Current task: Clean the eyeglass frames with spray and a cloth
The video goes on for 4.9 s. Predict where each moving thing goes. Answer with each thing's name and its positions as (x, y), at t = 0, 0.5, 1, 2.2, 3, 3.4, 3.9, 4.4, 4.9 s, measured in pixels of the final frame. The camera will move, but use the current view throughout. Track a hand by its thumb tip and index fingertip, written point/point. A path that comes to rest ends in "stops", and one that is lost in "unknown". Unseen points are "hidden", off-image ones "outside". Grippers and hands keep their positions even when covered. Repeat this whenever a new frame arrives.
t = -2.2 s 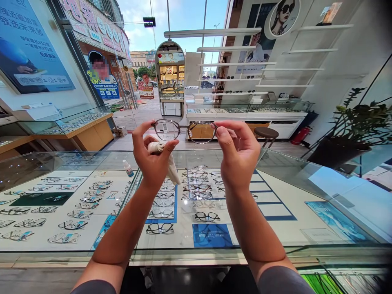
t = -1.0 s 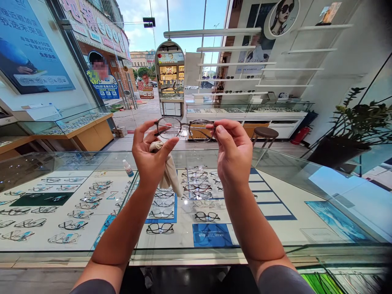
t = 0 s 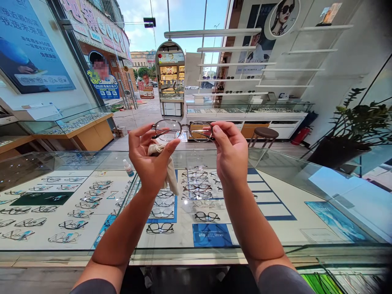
dark round-rimmed eyeglasses: (184, 129) (186, 129) (186, 136) (200, 282) (216, 168) (215, 169) hidden hidden hidden
thin metal-rimmed eyeglasses: hidden hidden hidden hidden hidden hidden hidden (204, 182) (192, 169)
beige cleaning cloth: (168, 166) (166, 164) (165, 169) hidden (161, 246) (158, 235) (151, 240) stops
left hand: (182, 140)/(155, 128) (184, 140)/(155, 126) (174, 143)/(162, 121) (213, 259)/(210, 258) (165, 192)/(161, 195) (159, 191)/(157, 194) (179, 190)/(178, 188) (196, 196)/(196, 197) (189, 176)/(183, 175)
right hand: (213, 127)/(212, 126) (216, 126)/(214, 125) (220, 127)/(212, 131) (215, 282)/(206, 272) (223, 164)/(221, 163) (220, 166)/(219, 166) (219, 167)/(215, 168) (211, 175)/(216, 189) (201, 164)/(199, 167)

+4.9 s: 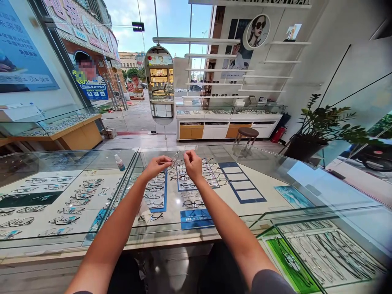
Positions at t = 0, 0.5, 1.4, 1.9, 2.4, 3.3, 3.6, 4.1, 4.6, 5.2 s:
small spray bottle: (119, 163) (119, 163) (119, 163) (119, 163) (119, 163) (119, 163) (119, 163) (119, 163) (120, 163) (156, 162)
left hand: (174, 164)/(170, 165) (171, 161)/(170, 162) (172, 161)/(169, 162) (177, 165)/(175, 166) (172, 161)/(169, 161) (173, 164)/(170, 165) (174, 164)/(173, 165) (124, 156)/(107, 152) (126, 163)/(123, 160) (151, 150)/(160, 166)
right hand: (185, 154)/(184, 158) (174, 164)/(174, 166) (188, 154)/(188, 152) (179, 160)/(189, 150) (187, 162)/(188, 150) (171, 169)/(171, 161) (171, 169)/(170, 163) (176, 164)/(175, 161) (178, 162)/(177, 159) (178, 160)/(175, 159)

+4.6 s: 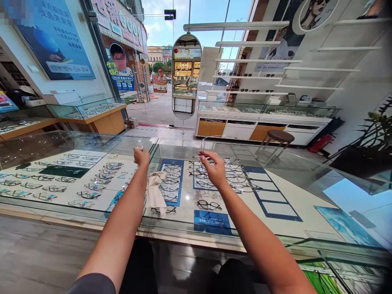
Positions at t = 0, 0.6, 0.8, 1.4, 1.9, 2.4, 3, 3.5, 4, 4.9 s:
thin metal-rimmed eyeglasses: (203, 152) (203, 151) (202, 151) (192, 156) (193, 156) (200, 152) (204, 149) (204, 149) (204, 150) (208, 148)
beige cleaning cloth: (156, 193) (156, 193) (156, 193) (156, 193) (156, 193) (156, 193) (156, 193) (156, 193) (156, 193) (164, 198)
small spray bottle: (140, 150) (180, 152) (180, 153) (184, 157) (185, 157) (192, 163) (168, 145) (162, 152) (162, 152) (165, 152)
left hand: (145, 150)/(142, 148) (173, 139)/(181, 158) (174, 139)/(180, 159) (185, 148)/(185, 162) (187, 150)/(184, 163) (195, 158)/(188, 170) (172, 149)/(169, 145) (164, 156)/(161, 150) (165, 158)/(161, 150) (159, 176)/(155, 176)
right hand: (201, 157)/(198, 154) (201, 154)/(197, 153) (200, 155)/(196, 155) (194, 162)/(187, 163) (195, 160)/(188, 162) (201, 154)/(194, 154) (204, 152)/(197, 153) (205, 152)/(197, 153) (205, 152)/(198, 152) (209, 149)/(201, 150)

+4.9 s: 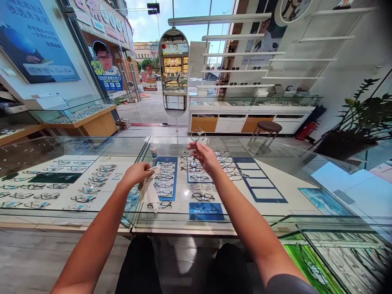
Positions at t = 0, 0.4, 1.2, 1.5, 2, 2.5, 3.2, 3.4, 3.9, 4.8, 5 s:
thin metal-rimmed eyeglasses: (196, 142) (198, 140) (196, 141) (197, 141) (193, 143) (192, 142) (191, 143) (191, 143) (191, 144) (189, 147) (189, 147)
beige cleaning cloth: (149, 189) (165, 158) (182, 154) (184, 154) (187, 158) (188, 159) (185, 161) (185, 161) (185, 159) (182, 159) (181, 159)
left hand: (153, 173)/(149, 174) (167, 147)/(169, 145) (181, 146)/(181, 152) (183, 148)/(183, 151) (185, 149)/(189, 155) (187, 152)/(192, 158) (189, 153)/(193, 157) (190, 156)/(192, 162) (193, 161)/(193, 156) (193, 162)/(189, 163) (189, 155)/(187, 162)
right hand: (196, 143)/(190, 144) (197, 143)/(191, 144) (195, 144)/(191, 145) (196, 144)/(192, 145) (192, 146)/(187, 149) (192, 146)/(186, 149) (190, 147)/(185, 150) (190, 148)/(185, 151) (190, 149)/(185, 151) (188, 152)/(182, 152) (187, 152)/(181, 153)

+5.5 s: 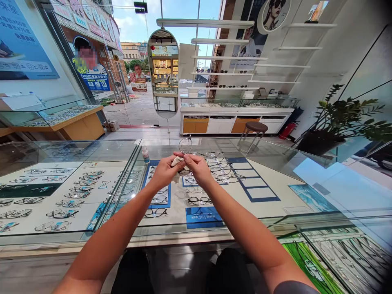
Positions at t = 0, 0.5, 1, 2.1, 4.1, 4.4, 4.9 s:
thin metal-rimmed eyeglasses: (185, 150) (188, 145) (177, 155) (177, 165) (193, 146) (192, 146) (185, 152)
beige cleaning cloth: (180, 167) (179, 163) (176, 161) (175, 165) (148, 170) (155, 177) (153, 183)
left hand: (189, 162)/(185, 165) (173, 148)/(178, 156) (169, 146)/(174, 156) (182, 161)/(175, 159) (146, 139)/(150, 147) (158, 154)/(162, 157) (167, 156)/(166, 155)
right hand: (184, 156)/(175, 155) (189, 151)/(183, 154) (178, 162)/(173, 165) (179, 164)/(177, 173) (197, 148)/(192, 154) (196, 148)/(192, 154) (190, 154)/(187, 160)

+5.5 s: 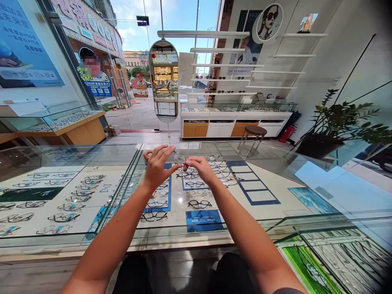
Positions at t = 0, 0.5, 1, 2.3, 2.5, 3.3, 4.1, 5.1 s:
thin metal-rimmed eyeglasses: (181, 163) (178, 155) (171, 105) (179, 114) stops
left hand: (180, 163)/(176, 148) (174, 155)/(162, 145) (164, 112)/(143, 100) (172, 123)/(158, 113) (173, 123)/(158, 112) (172, 121)/(159, 110) stops
right hand: (185, 161)/(185, 170) (185, 161)/(188, 150) (186, 118)/(191, 102) (197, 123)/(200, 110) (197, 123)/(200, 111) (196, 123)/(198, 109) (195, 124)/(199, 111) (197, 122)/(197, 105)

